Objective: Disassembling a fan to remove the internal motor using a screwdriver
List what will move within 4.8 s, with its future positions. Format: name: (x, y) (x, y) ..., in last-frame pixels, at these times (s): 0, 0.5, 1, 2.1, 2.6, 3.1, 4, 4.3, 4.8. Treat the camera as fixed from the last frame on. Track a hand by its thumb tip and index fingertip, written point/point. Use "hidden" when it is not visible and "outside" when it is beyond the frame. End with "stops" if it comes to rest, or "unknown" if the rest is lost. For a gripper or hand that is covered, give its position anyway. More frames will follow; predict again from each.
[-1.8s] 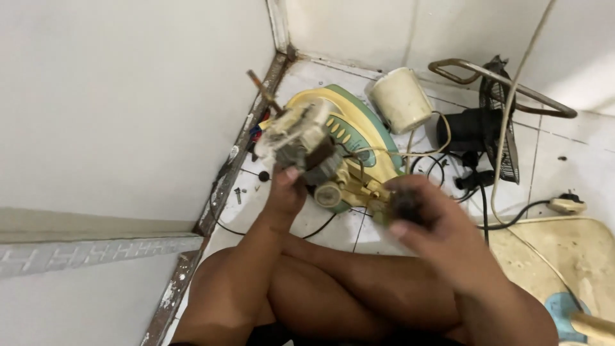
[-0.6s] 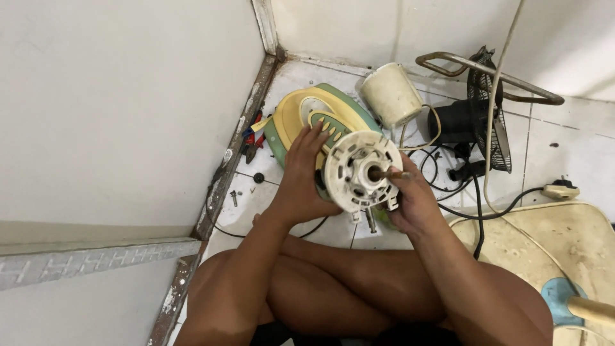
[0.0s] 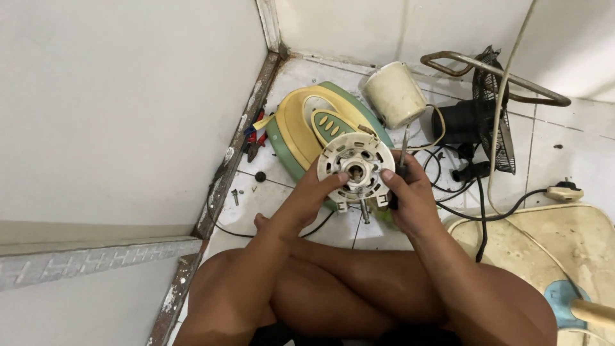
fan motor with white plastic faceplate and shaft: (356, 170) (364, 172) (361, 170) (324, 143) (326, 143) (337, 149) (337, 152) (342, 157) (331, 161)
black-handled screwdriver: (401, 169) (411, 166) (405, 161) (383, 187) (380, 187) (399, 174) (390, 175) (417, 157) (421, 148)
left hand: (352, 175)/(343, 148) (343, 176)/(339, 147) (345, 177)/(333, 141) (310, 154)/(288, 129) (314, 152)/(292, 130) (326, 173)/(303, 133) (334, 175)/(307, 136) (321, 169)/(312, 139) (322, 169)/(307, 141)
right hand: (383, 173)/(388, 154) (392, 175)/(399, 151) (391, 172)/(393, 145) (386, 199)/(385, 178) (382, 197)/(382, 181) (413, 193)/(409, 166) (400, 191)/(395, 169) (431, 174)/(427, 152) (434, 163)/(430, 145)

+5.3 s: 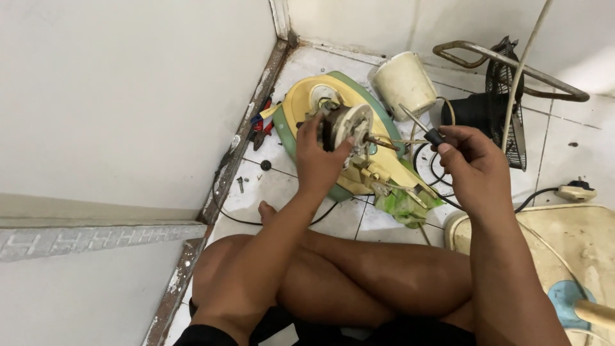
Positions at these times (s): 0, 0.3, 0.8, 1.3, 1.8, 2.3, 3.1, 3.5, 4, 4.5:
fan motor with white plastic faceplate and shaft: (346, 132) (349, 132) (337, 142) (337, 150) (330, 157) (337, 176) (336, 196) (331, 210) stops
black-handled screwdriver: (432, 136) (427, 135) (421, 139) (415, 141) (410, 146) (408, 145) (402, 150) (400, 153) (384, 163) (371, 165)
left hand: (348, 142)/(321, 116) (357, 147)/(327, 118) (348, 161)/(313, 137) (344, 163)/(309, 139) (338, 162)/(301, 146) (341, 171)/(311, 154) (341, 204)/(318, 177) (337, 218)/(316, 184) (338, 182)/(329, 168) (301, 126)/(308, 123)
right hand: (445, 151)/(442, 132) (439, 151)/(437, 133) (433, 153)/(430, 135) (426, 151)/(422, 137) (421, 154)/(417, 141) (420, 152)/(415, 139) (413, 156)/(409, 144) (411, 157)/(407, 146) (395, 171)/(391, 155) (374, 175)/(374, 158)

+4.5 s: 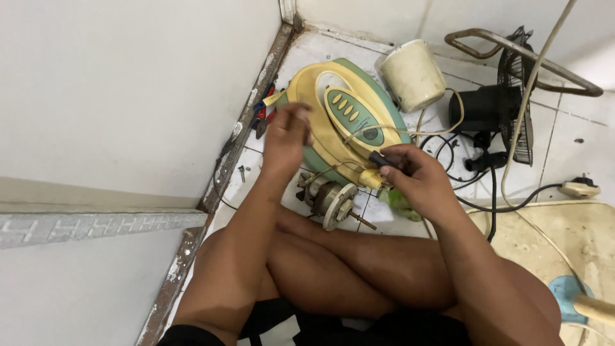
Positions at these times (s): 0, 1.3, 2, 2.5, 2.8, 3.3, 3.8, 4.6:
fan motor with white plastic faceplate and shaft: (330, 201) (330, 201) (330, 201) (330, 201) (332, 206) (333, 200) (325, 193) (385, 129)
black-handled screwdriver: (377, 159) (374, 170) (377, 178) (397, 161) (401, 156) (396, 156) (391, 158) (419, 154)
left hand: (306, 117)/(313, 114) (359, 172)/(371, 154) (365, 184)/(361, 173) (355, 186)/(346, 143) (327, 216)/(303, 187) (332, 206)/(322, 202) (314, 189)/(310, 179) (371, 131)/(369, 123)
right hand: (380, 170)/(379, 151) (389, 178)/(382, 166) (387, 184)/(376, 176) (402, 173)/(391, 155) (410, 164)/(400, 146) (403, 163)/(393, 146) (398, 169)/(388, 151) (421, 168)/(419, 148)

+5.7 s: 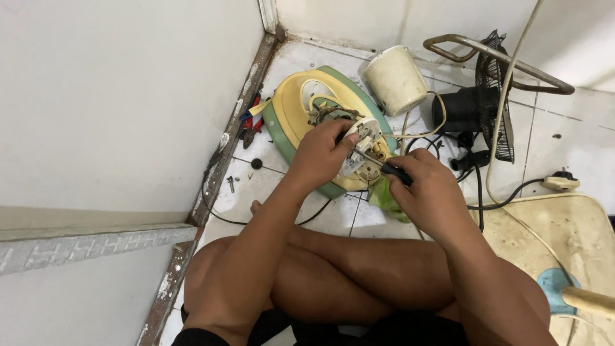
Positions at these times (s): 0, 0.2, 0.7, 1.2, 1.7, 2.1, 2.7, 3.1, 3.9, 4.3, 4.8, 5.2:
black-handled screwdriver: (388, 168) (388, 169) (388, 167) (386, 166) (385, 167) (383, 168) (381, 170) (381, 168) (386, 161) (386, 160) (391, 148) (390, 145)
left hand: (355, 132)/(353, 126) (353, 132)/(353, 126) (354, 133)/(354, 126) (352, 131)/(351, 123) (353, 132)/(351, 124) (351, 132)/(350, 125) (351, 132)/(350, 125) (353, 132)/(352, 124) (349, 145)/(351, 125) (347, 145)/(343, 129) (346, 132)/(318, 117) (347, 130)/(319, 115)
right hand: (391, 180)/(389, 164) (391, 179)/(389, 164) (391, 178)/(390, 163) (389, 178)/(387, 162) (387, 179)/(387, 163) (386, 179)/(385, 165) (386, 181)/(382, 166) (384, 177)/(382, 164) (392, 174)/(390, 158) (393, 173)/(392, 156) (405, 151)/(427, 136) (402, 155)/(413, 137)

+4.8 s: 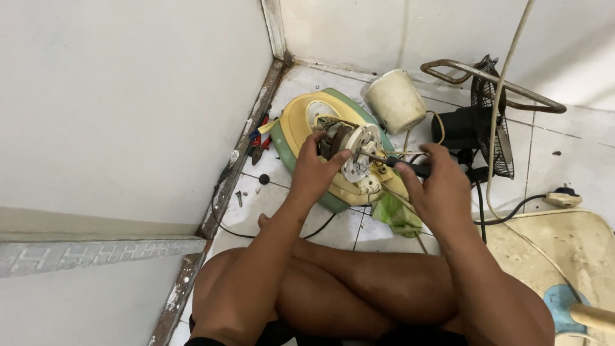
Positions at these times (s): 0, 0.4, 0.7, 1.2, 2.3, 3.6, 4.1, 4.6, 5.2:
black-handled screwdriver: (392, 161) (391, 158) (390, 158) (393, 160) (394, 162) (393, 159) (413, 155) (405, 156) (402, 150)
right hand: (405, 164)/(425, 150) (402, 167)/(412, 151) (405, 169)/(411, 152) (403, 170)/(414, 163) (403, 165)/(420, 158) (403, 168)/(398, 156) (421, 164)/(421, 153) (415, 162)/(414, 152) (409, 159)/(410, 145)

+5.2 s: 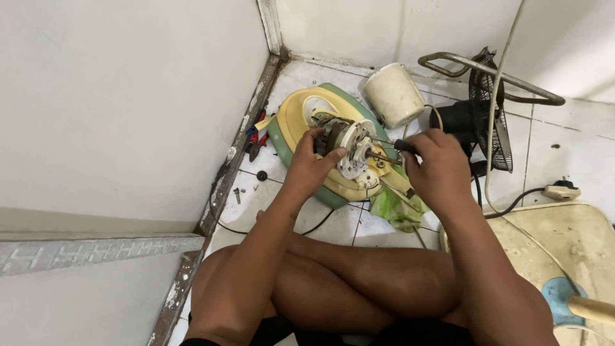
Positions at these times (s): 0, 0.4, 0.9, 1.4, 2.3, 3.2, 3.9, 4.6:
right hand: (408, 155)/(409, 141) (407, 155)/(413, 139) (405, 152)/(418, 139) (411, 147)/(420, 142) (414, 150)/(414, 144) (409, 163)/(401, 145) (409, 163)/(416, 145) (424, 142)/(425, 130)

